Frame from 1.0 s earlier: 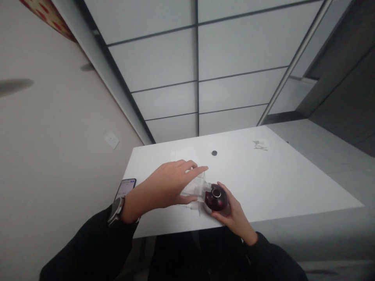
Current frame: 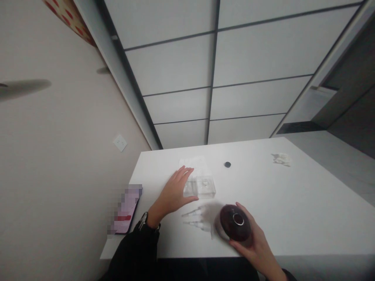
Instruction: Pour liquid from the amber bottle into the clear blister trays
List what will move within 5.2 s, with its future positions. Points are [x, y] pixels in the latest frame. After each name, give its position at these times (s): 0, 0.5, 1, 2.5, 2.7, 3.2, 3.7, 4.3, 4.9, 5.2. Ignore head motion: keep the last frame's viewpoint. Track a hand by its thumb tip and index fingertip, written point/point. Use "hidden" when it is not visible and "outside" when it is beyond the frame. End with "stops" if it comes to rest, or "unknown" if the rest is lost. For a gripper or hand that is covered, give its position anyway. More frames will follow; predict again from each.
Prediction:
clear square glass bottle: [206, 187] [211, 184] [200, 201] [212, 214] [213, 213] [215, 213] [216, 214] [217, 214] stops
left hand: [198, 199]/[194, 171] [212, 198]/[211, 175] [199, 216]/[197, 184] [215, 230]/[220, 195] [215, 229]/[222, 194] [215, 230]/[225, 197] [216, 231]/[227, 198] stops

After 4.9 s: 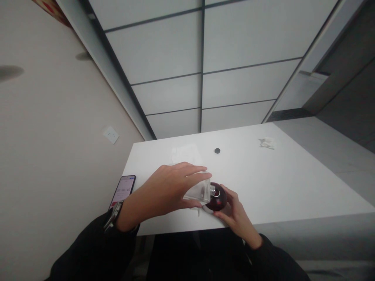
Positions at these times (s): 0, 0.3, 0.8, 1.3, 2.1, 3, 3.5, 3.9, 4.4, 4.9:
amber bottle: [217, 198] [217, 199] [218, 198] [217, 199] [225, 200] [228, 203] [221, 200] [220, 199] stops
clear square glass bottle: [199, 190] [199, 190] [200, 190] [200, 190] [205, 193] [207, 195] [208, 192] stops
left hand: [199, 204]/[209, 177] [199, 204]/[209, 177] [199, 204]/[211, 178] [199, 205]/[211, 178] [207, 201]/[208, 179] [208, 198]/[205, 181] [202, 202]/[208, 181] stops

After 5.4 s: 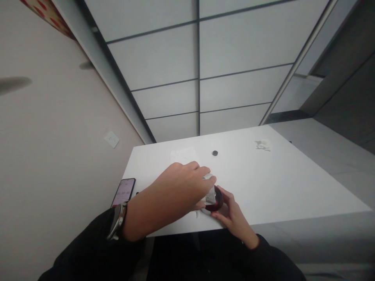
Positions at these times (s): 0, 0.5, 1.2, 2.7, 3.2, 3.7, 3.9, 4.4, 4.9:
clear square glass bottle: [209, 193] [210, 193] [212, 193] hidden hidden hidden hidden [191, 180] [197, 170]
right hand: [211, 211]/[215, 187] [211, 212]/[215, 187] [211, 212]/[215, 187] [209, 212]/[214, 185] [209, 212]/[211, 189] [210, 211]/[211, 194] [210, 210]/[214, 189] [211, 211]/[216, 188] [215, 209]/[222, 188]

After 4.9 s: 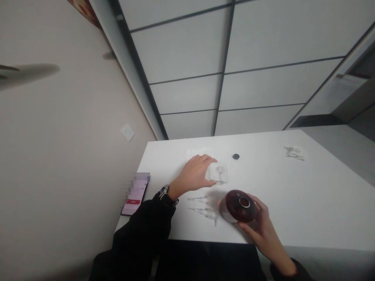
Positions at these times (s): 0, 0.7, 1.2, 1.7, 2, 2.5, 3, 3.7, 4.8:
clear square glass bottle: [191, 175] [191, 175] [191, 175] [191, 175] [191, 175] [191, 175] [191, 175] [189, 175] [204, 206]
white pump dispenser top: [200, 200] [200, 200] [207, 200] [167, 175] [194, 154] [195, 159] stops
white pump dispenser top: [204, 212] [204, 212] [207, 212] [306, 218] [215, 150] [207, 155] [208, 153] [208, 154] [205, 156]
left hand: [216, 183]/[217, 164] [196, 199]/[200, 194] [206, 202]/[210, 199] [167, 178]/[168, 172] [194, 155]/[198, 153] [194, 156]/[200, 157] [191, 169]/[188, 154] [192, 185]/[190, 166] [208, 221]/[198, 191]
right hand: [237, 219]/[246, 196] [262, 236]/[269, 225] [217, 230]/[197, 215] [302, 226]/[302, 216] [218, 151]/[217, 148] [205, 158]/[206, 153] [212, 155]/[209, 153] [213, 152]/[210, 154] [226, 218]/[238, 201]

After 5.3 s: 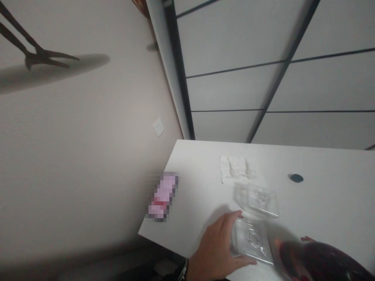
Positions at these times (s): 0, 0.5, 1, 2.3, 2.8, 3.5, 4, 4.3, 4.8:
amber bottle: [316, 264] [320, 264] [311, 259] [307, 255] [310, 253] [311, 252] [312, 252] [314, 252] [315, 254]
left hand: [261, 278]/[243, 215] [254, 265]/[244, 214] [251, 259]/[245, 214] [256, 264]/[245, 218] [258, 265]/[245, 218] [256, 266]/[247, 219] [258, 265]/[247, 219] [256, 265]/[246, 219] [256, 262]/[246, 219]

